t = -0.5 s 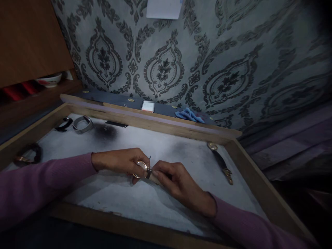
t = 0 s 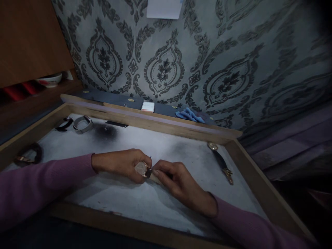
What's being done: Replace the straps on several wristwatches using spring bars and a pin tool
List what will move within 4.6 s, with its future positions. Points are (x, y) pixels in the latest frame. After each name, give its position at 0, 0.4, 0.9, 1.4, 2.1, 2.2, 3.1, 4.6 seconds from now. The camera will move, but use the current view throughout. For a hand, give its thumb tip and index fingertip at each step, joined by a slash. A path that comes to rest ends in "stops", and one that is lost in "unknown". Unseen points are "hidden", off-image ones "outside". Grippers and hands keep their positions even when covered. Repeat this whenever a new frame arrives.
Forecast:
brown leather strap half: (153, 177) (153, 177) (153, 176) (153, 175) (154, 173) (154, 172) (156, 170) (156, 169)
left hand: (142, 182)/(145, 179) (144, 181)/(142, 179) (143, 179)/(142, 178) (142, 179)/(145, 177) (144, 177)/(146, 173) (144, 177)/(146, 174) (146, 175)/(146, 172) (146, 173)/(148, 170)
right hand: (153, 171)/(155, 182) (153, 171)/(156, 182) (153, 171)/(156, 181) (154, 169)/(155, 179) (153, 167)/(155, 177) (154, 167)/(156, 177) (156, 164)/(157, 173) (159, 164)/(159, 174)

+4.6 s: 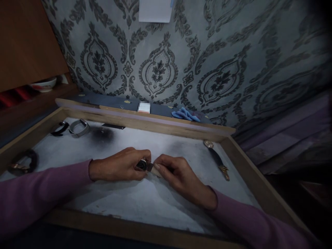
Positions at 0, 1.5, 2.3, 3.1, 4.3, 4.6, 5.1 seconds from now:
left hand: (143, 174)/(146, 170) (152, 171)/(146, 173) (144, 171)/(149, 164) (141, 168)/(150, 161) stops
right hand: (156, 164)/(156, 174) (159, 163)/(151, 163) (160, 160)/(151, 160) (161, 161)/(153, 161) stops

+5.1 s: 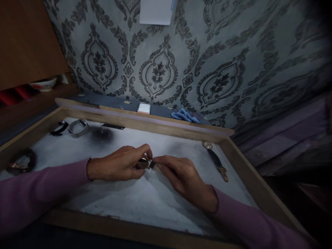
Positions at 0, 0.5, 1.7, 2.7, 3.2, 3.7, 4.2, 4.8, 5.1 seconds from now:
brown leather strap half: (155, 167) (155, 167) (155, 168) (153, 171) (155, 168) (155, 168) (155, 170) (155, 172) (155, 174)
left hand: (141, 171)/(151, 163) (140, 170)/(150, 162) (148, 177)/(146, 171) (144, 180)/(147, 167) (145, 176)/(139, 174) (149, 175)/(143, 172) (150, 177)/(143, 174) (151, 177)/(143, 175) (150, 178)/(145, 177)
right hand: (160, 165)/(150, 164) (161, 166)/(151, 164) (159, 165)/(150, 163) (156, 167)/(147, 167) (158, 164)/(150, 165) (159, 164)/(150, 165) (157, 167)/(151, 166) (157, 168)/(155, 173) (157, 170)/(153, 175)

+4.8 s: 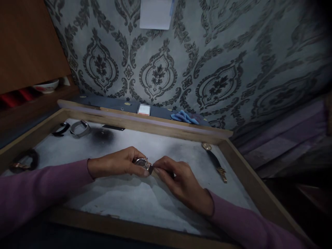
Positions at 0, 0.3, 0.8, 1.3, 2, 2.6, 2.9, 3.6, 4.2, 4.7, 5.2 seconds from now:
left hand: (150, 176)/(143, 175) (149, 178)/(144, 176) (150, 177)/(144, 177) (151, 176)/(143, 177) (150, 173)/(145, 172) (150, 171)/(145, 171) (150, 171)/(145, 171) (150, 170)/(145, 170) (150, 171)/(145, 171) (151, 170)/(146, 168) (151, 170)/(147, 168)

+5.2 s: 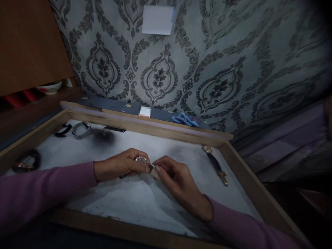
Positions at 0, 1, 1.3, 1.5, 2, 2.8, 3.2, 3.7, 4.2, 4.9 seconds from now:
left hand: (152, 172)/(147, 170) (153, 173)/(147, 172) (152, 173)/(147, 173) (154, 174)/(148, 173) (153, 173)/(148, 172) (152, 175)/(149, 173) (152, 173)/(149, 171) (153, 173)/(149, 172) (154, 171)/(148, 171) (153, 161)/(142, 174)

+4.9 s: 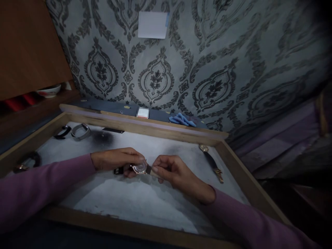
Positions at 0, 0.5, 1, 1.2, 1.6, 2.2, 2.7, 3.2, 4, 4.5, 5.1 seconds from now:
rose-gold wristwatch with brown strap: (140, 167) (140, 169) (137, 171) (137, 174) (133, 174) (131, 174) (136, 179) (143, 186) (136, 188) (140, 189) (137, 188)
brown leather strap half: (153, 172) (154, 173) (159, 176) (159, 178) (157, 179) (153, 177) (159, 178) (168, 175) (144, 170) (145, 174) (143, 177)
thin metal pin tool: hidden hidden hidden hidden (156, 161) (156, 164) (159, 172) (157, 174) (149, 168) (145, 165) (145, 167)
left hand: (149, 160)/(140, 173) (141, 170)/(136, 173) (139, 174)/(135, 174) (137, 178)/(135, 176) (130, 174)/(132, 170) (122, 166)/(120, 174) (127, 165)/(128, 169) (138, 177)/(135, 179) (135, 172)/(136, 177) (133, 175)/(135, 178) (132, 173)/(133, 179)
right hand: (150, 168)/(154, 174) (150, 170)/(155, 175) (157, 161)/(158, 167) (154, 159)/(153, 162) (158, 159)/(157, 162) (162, 184)/(163, 180) (167, 188)/(167, 171) (179, 177)/(173, 167) (144, 174)/(148, 174) (146, 176)/(149, 178) (145, 182)/(147, 180)

